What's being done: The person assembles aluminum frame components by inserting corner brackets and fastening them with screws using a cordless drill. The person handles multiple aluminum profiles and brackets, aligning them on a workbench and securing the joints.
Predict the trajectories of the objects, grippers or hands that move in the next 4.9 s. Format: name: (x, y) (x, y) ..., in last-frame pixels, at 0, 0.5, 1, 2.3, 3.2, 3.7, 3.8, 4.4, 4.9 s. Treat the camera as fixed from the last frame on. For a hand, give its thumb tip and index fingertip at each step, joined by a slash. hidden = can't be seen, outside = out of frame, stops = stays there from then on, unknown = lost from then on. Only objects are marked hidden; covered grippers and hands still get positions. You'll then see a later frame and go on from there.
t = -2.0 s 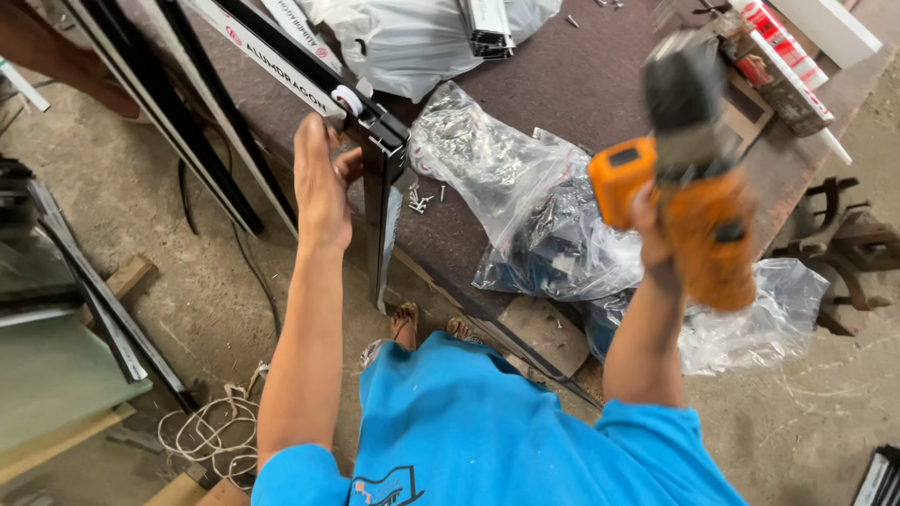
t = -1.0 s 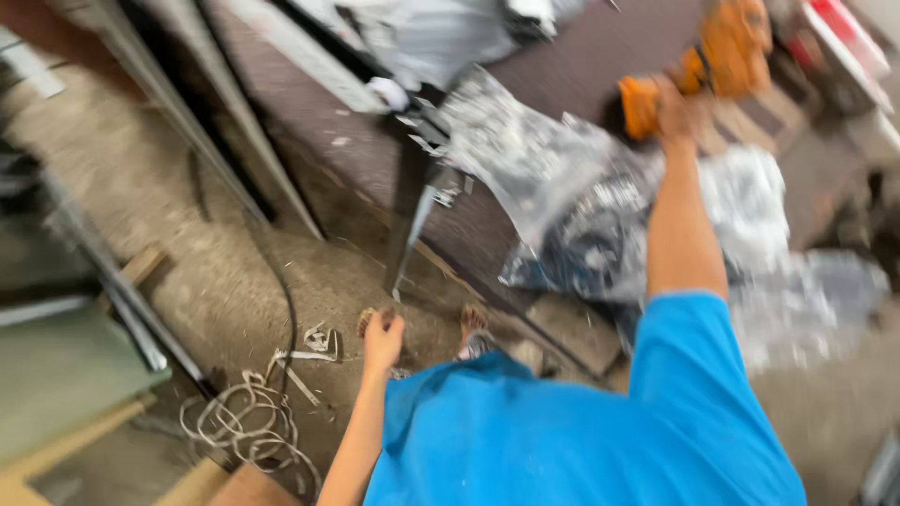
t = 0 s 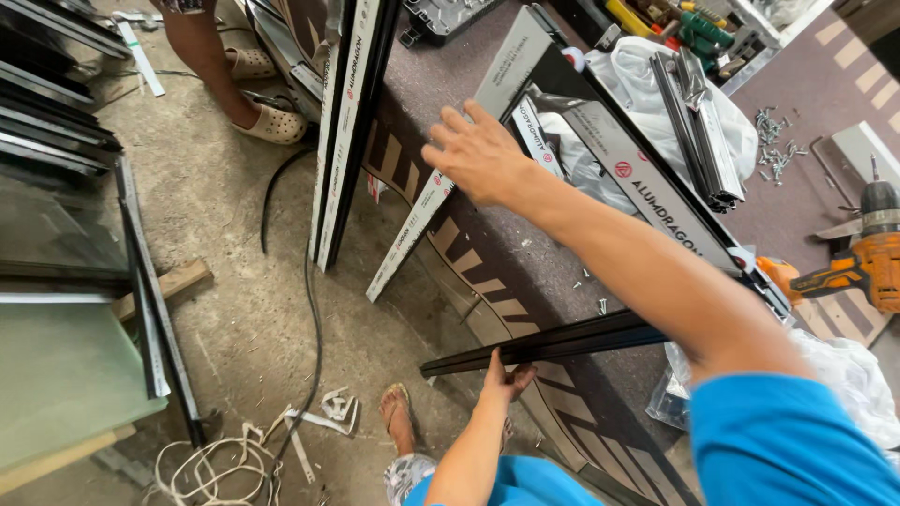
U-shaped aluminum frame: (619, 162) (511, 190) (597, 274) (777, 473) (627, 392) (623, 388) (614, 380) (560, 360) (567, 365)
left hand: (494, 325)/(531, 343) (529, 351)/(549, 366) (593, 453)/(607, 474) (495, 335)/(474, 308) (458, 247)/(431, 215) (453, 249)/(437, 220) (456, 244)/(444, 213) (457, 214)/(451, 186) (501, 283)/(489, 265)
right hand: (469, 169)/(438, 148) (521, 176)/(516, 169) (777, 334)/(743, 291) (645, 504)/(658, 497) (518, 362)/(528, 363) (516, 357)/(526, 357) (513, 358)/(526, 355) (508, 363)/(510, 363) (536, 430)/(538, 406)

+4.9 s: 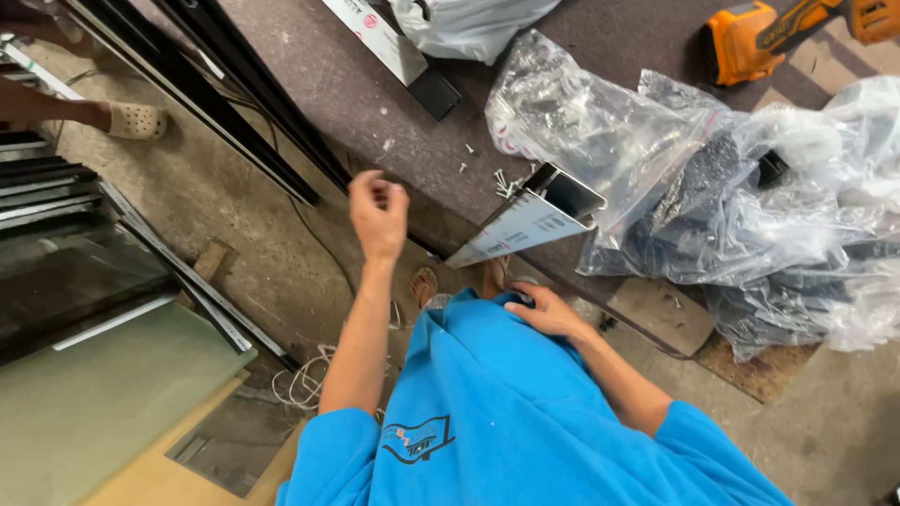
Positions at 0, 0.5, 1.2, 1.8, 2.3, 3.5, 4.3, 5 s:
U-shaped aluminum frame: (520, 228) (490, 222) (508, 223) stops
short aluminum rail with white film: (387, 39) (387, 39) (369, 19) outside outside (480, 7) outside outside
left hand: (396, 184)/(378, 169) (458, 171)/(451, 161) (463, 173)/(451, 153) (384, 14)/outside outside outside outside outside
right hand: (499, 303)/(504, 276) (540, 247)/(532, 233) (436, 115)/(441, 41) (513, 125)/(525, 51) (691, 93)/(633, 69) (608, 143)/(587, 83) (625, 161)/(588, 108) (623, 132)/(651, 75)

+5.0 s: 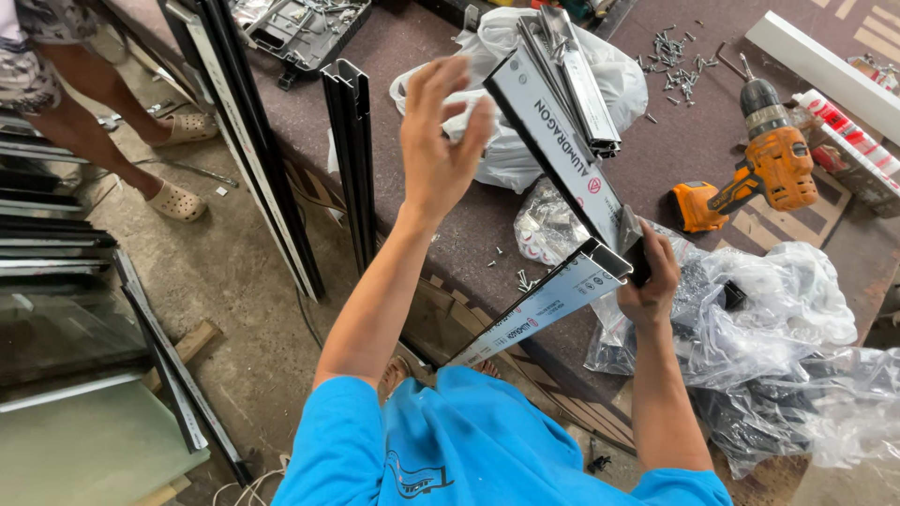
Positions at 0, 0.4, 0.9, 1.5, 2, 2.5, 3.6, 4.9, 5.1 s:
short aluminum rail with white film: (570, 157) (555, 166) (555, 174) (554, 146) (518, 141) (510, 157) (480, 157) (476, 138) (473, 151)
left hand: (481, 109)/(465, 71) (486, 92)/(482, 62) (469, 101)/(463, 96) (524, 154)/(515, 147) (488, 107)/(467, 100) (473, 112)/(451, 111) (446, 112)/(426, 110) (446, 96)/(437, 97) (440, 105)/(422, 88)
right hand: (622, 258)/(642, 220) (608, 249)/(640, 222) (610, 249)/(645, 226) (606, 239)/(631, 197) (633, 211)/(605, 166) (658, 224)/(612, 181) (613, 259)/(601, 251) (567, 198)/(562, 198) (533, 176)/(535, 181)

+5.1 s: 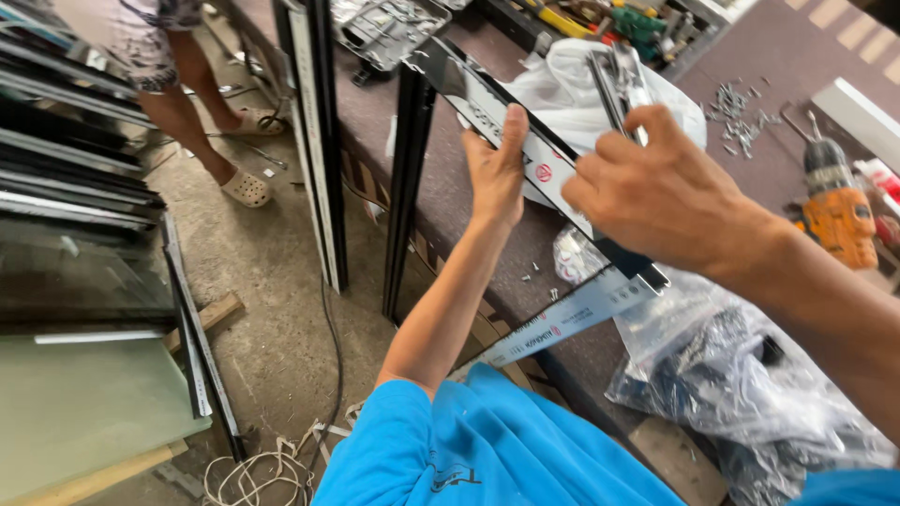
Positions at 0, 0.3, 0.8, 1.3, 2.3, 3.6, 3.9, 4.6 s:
U-shaped aluminum frame: (562, 320) (562, 320) (575, 324) (571, 326) (565, 326) (522, 319) (512, 298) (507, 305)
short aluminum rail with white film: (534, 162) (535, 169) (514, 171) (515, 176) (528, 188) (478, 193) (461, 165) (488, 188)
left hand: (510, 114)/(492, 99) (494, 123)/(495, 119) (466, 125)/(482, 125) (466, 124)/(482, 125) (492, 160)/(457, 139) unknown
right hand: (594, 189)/(595, 194) (856, 298)/(836, 231) (584, 306)/(604, 268) (580, 313)/(599, 275) (587, 300)/(596, 282) (493, 324)/(497, 304) (487, 299)/(496, 277) (533, 294)/(531, 276)

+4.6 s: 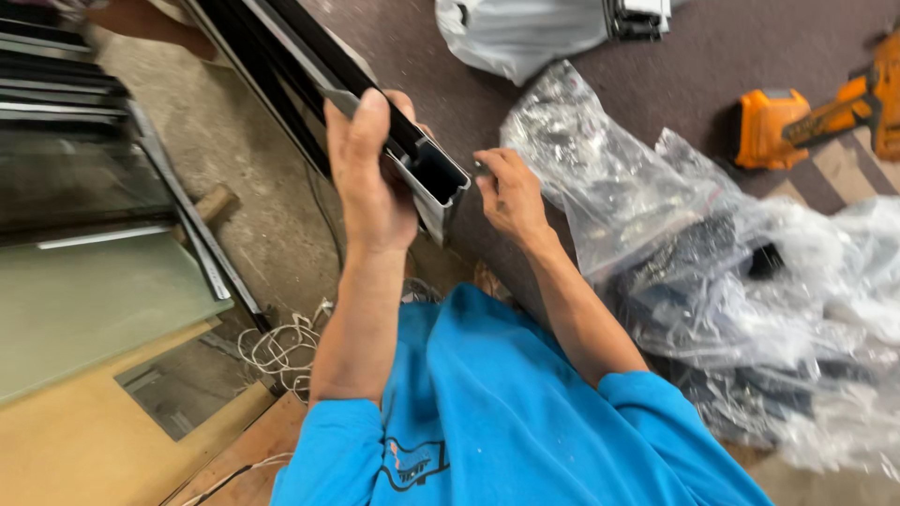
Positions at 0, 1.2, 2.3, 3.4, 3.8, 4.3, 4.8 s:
U-shaped aluminum frame: (433, 208) (399, 190) (483, 113) stops
short aluminum rail with white film: (309, 63) outside outside stops
grey slotted corner bracket: hidden hidden (483, 292) (447, 322) (444, 333) (445, 352) hidden
left hand: (374, 108)/(373, 95) (322, 102)/(361, 83) (374, 206)/(360, 185) outside (377, 458)/(371, 451) outside outside
right hand: (485, 184)/(480, 162) (477, 196)/(478, 169) (489, 300)/(479, 282) (446, 332)/(442, 317) (436, 348)/(435, 329) (437, 368)/(436, 349) (448, 374)/(450, 359)

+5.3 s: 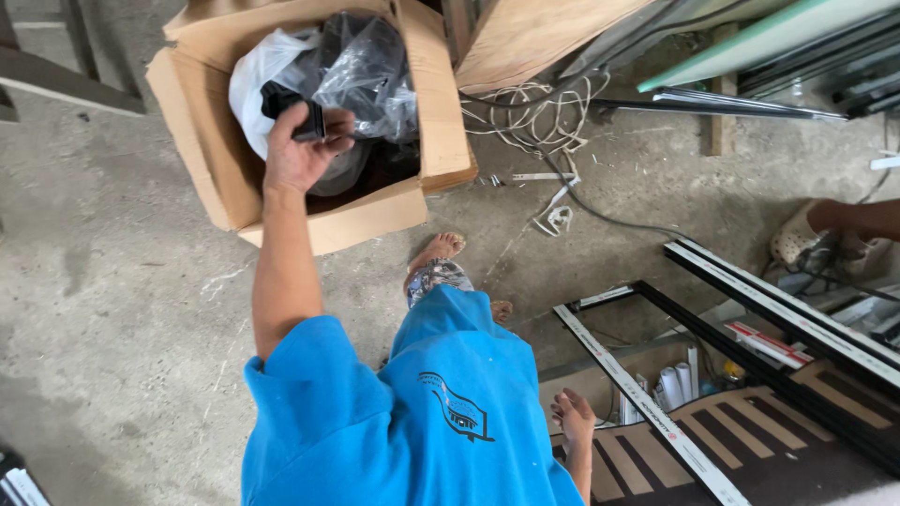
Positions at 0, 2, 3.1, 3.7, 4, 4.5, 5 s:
grey slotted corner bracket: hidden (545, 360) outside outside outside outside (795, 494)
black plastic corner bracket: (308, 122) hidden outside hidden hidden hidden outside
right hand: (559, 383)/(561, 377) (538, 351)/(547, 346) outside outside outside outside outside

